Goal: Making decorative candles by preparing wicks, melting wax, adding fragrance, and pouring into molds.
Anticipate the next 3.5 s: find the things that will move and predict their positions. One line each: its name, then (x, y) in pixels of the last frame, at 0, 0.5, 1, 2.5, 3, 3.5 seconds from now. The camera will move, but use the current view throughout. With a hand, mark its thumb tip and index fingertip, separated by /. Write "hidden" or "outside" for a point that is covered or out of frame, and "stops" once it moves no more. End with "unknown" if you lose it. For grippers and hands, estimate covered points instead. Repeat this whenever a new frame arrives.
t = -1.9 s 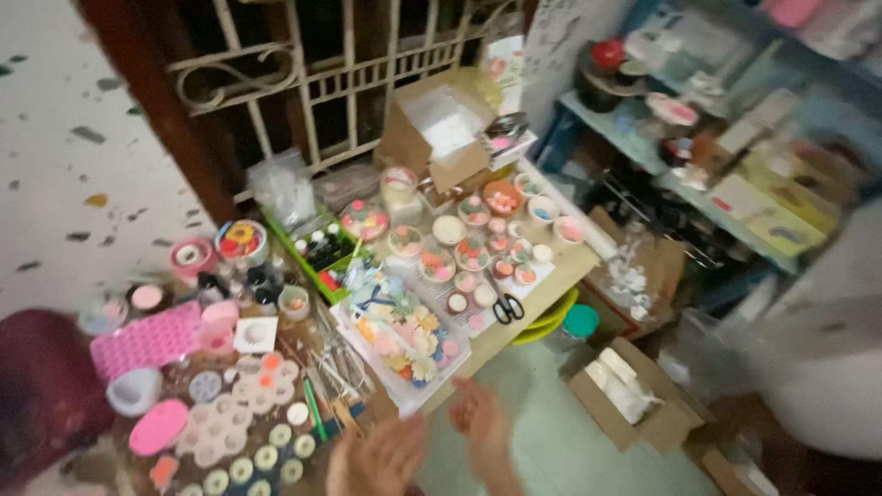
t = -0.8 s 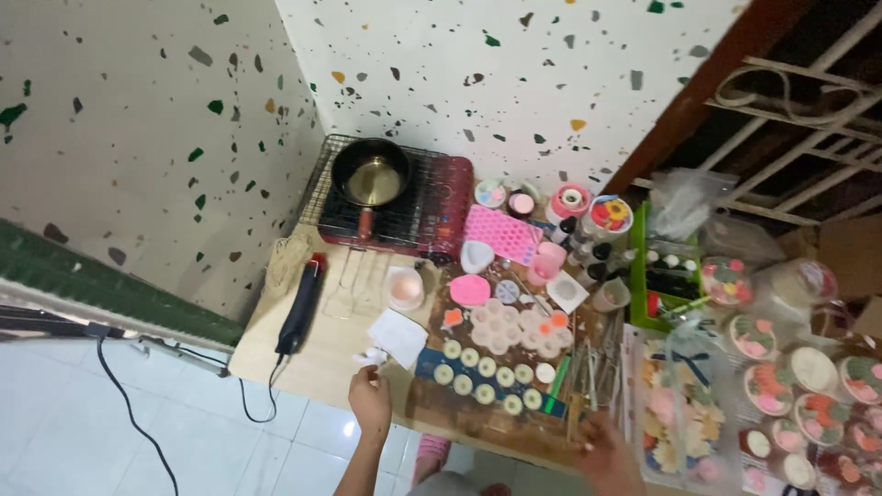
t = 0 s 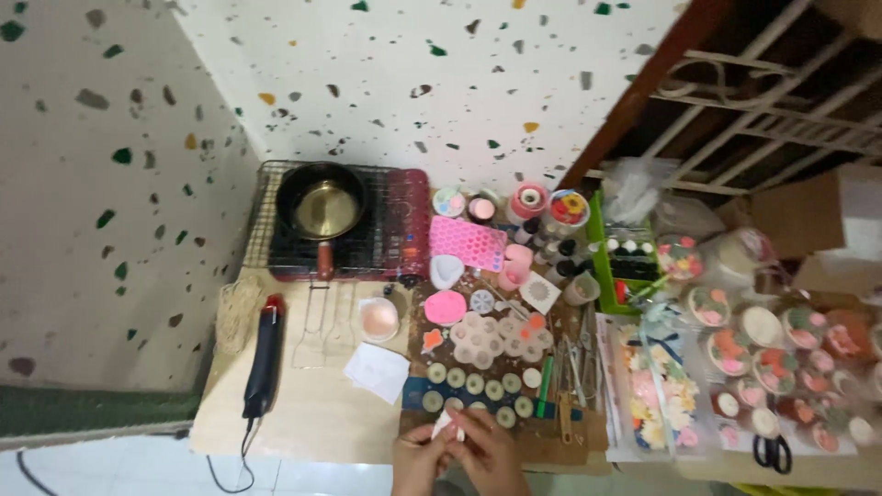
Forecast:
crumpled white tissue: (445, 426) (540, 465) outside hidden outside outside
left hand: (445, 424)/(448, 431) (522, 462)/(523, 464) (574, 481)/(574, 484) outside outside outside
right hand: (458, 446)/(458, 410) (541, 472)/(543, 453) outside/(622, 483) unknown

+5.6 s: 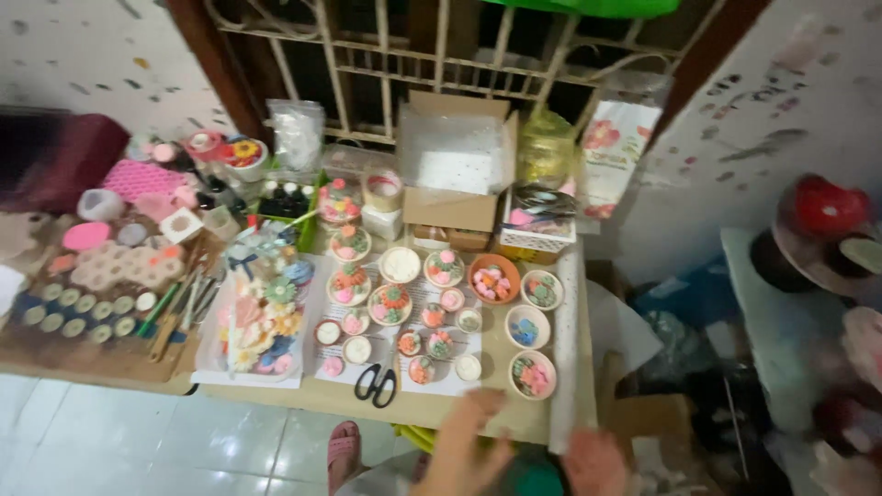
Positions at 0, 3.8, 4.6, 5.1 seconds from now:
left hand: (500, 432)/(494, 409) outside outside outside
right hand: (591, 456)/(569, 445) (20, 202)/(25, 206) (69, 267)/(84, 268) (60, 266)/(83, 257)

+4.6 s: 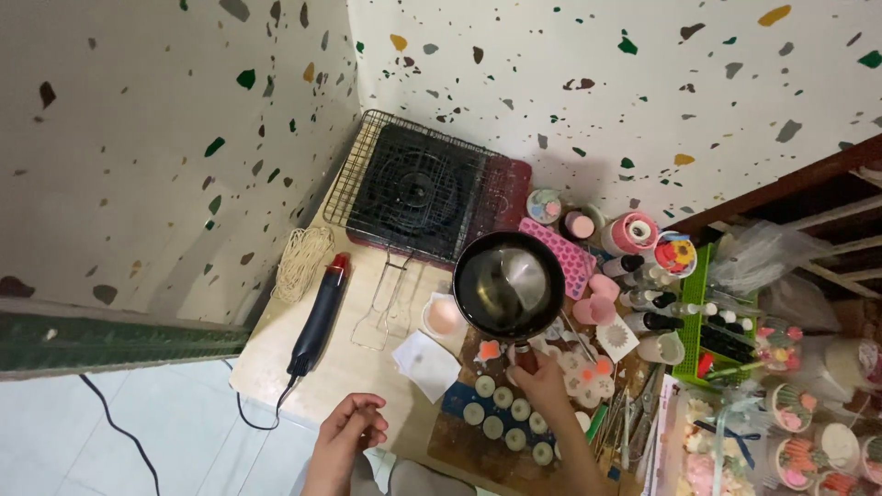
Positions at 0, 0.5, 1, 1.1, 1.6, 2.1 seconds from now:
right hand: (511, 367)/(516, 366) (508, 367)/(511, 350) (509, 367)/(516, 347) (509, 366)/(517, 346) (516, 365)/(523, 350) (514, 367)/(520, 355)

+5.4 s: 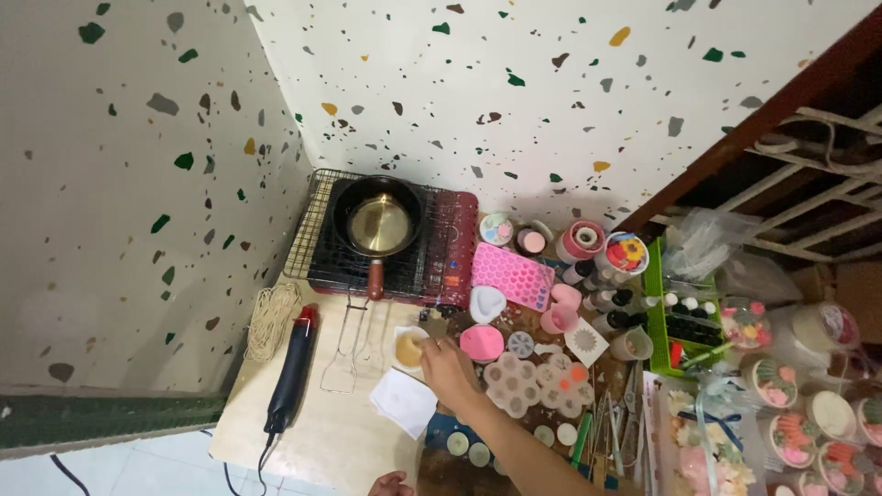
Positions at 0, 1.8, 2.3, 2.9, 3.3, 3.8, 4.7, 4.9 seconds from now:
plain white candle in cream pot: (830, 415) (849, 434) (870, 442) outside (857, 429) outside outside outside
right hand: (423, 355)/(422, 347) (814, 449)/(837, 425) (849, 469)/(867, 438) outside (823, 446)/(850, 418) outside outside outside

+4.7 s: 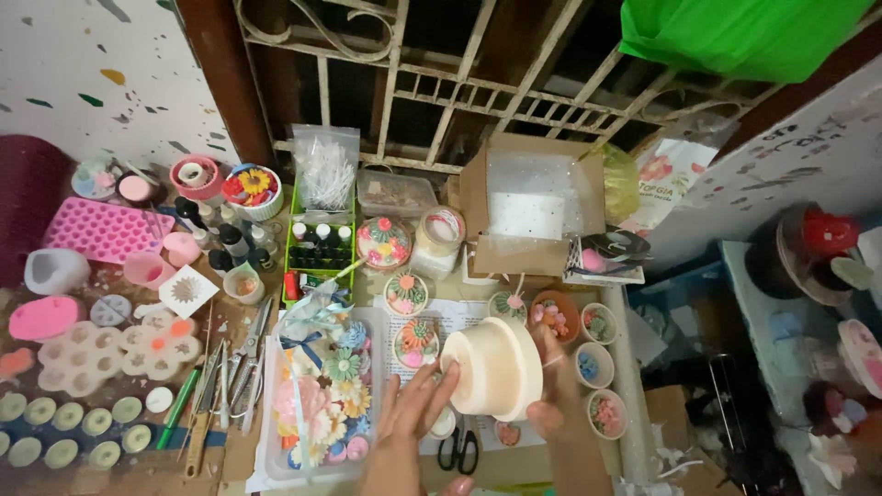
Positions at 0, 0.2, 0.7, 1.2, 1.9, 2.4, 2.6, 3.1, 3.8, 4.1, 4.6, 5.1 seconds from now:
plain white candle in cream pot: (492, 369) (488, 369) (473, 397) (499, 365) (488, 301) (460, 305) (468, 300) (453, 289) stops
potted cactus candle with pink flower: (416, 342) (416, 342) (416, 342) (416, 342) (416, 342) (416, 342) (416, 342) (416, 342) (411, 331) (410, 327) (424, 331) (452, 354)
left hand: (471, 477)/(439, 377) (464, 467)/(418, 372) (403, 433)/(407, 350) (433, 417)/(434, 344) (386, 414)/(375, 366) (274, 488)/(274, 462) (271, 491)/(278, 462) outside/(280, 488) outside/(278, 494) outside outside/(272, 490) (396, 427)/(398, 400)
right hand: (531, 405)/(514, 328) (509, 418)/(528, 351) (473, 440)/(532, 399) (526, 360)/(518, 332) (494, 296)/(503, 291) (457, 289)/(482, 286) (476, 280)/(479, 308) (441, 299)/(482, 275) (409, 351)/(442, 314) (408, 347)/(446, 297) (451, 321)/(458, 296) (472, 337)/(457, 281)

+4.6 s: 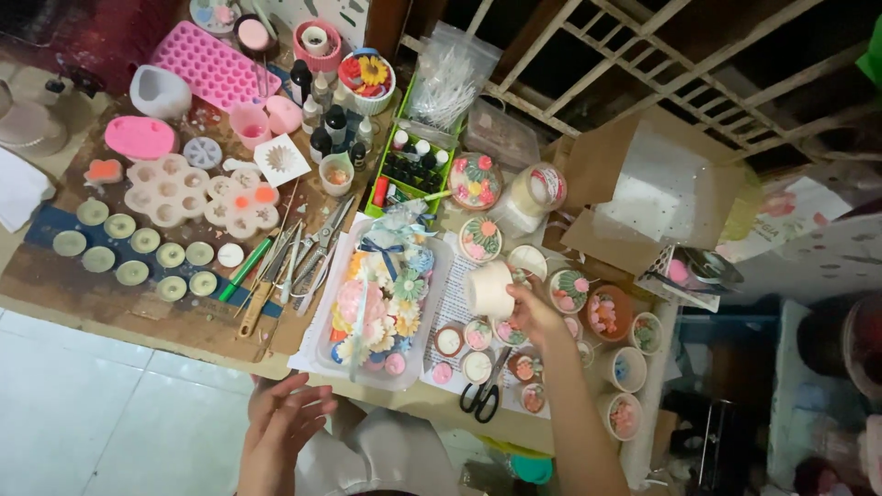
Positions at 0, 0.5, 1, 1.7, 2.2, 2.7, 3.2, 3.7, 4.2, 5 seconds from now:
potted cactus candle with pink flower: (492, 292) (543, 332) (573, 358) (466, 282) (470, 285) stops
potted orange cactus candle: (511, 328) (511, 328) (511, 328) (511, 328) (511, 328) (520, 330) (535, 327) (591, 403) (619, 448) (532, 324)
left hand: (289, 397)/(302, 379) (454, 376)/(459, 350) (448, 377)/(449, 352) (290, 405)/(291, 390) (321, 400)/(325, 387) (304, 402)/(309, 389) (323, 399)/(328, 385) (522, 389)/(532, 391) (544, 475)/(564, 387) (368, 390)/(367, 332)
right hand: (511, 291)/(520, 269) (546, 319)/(543, 257) (531, 321)/(546, 259) (435, 297)/(483, 270) (438, 301)/(488, 275) (492, 351)/(553, 318) (516, 345)/(565, 317) (586, 404)/(587, 337) (656, 447)/(642, 375) (498, 334)/(561, 299)

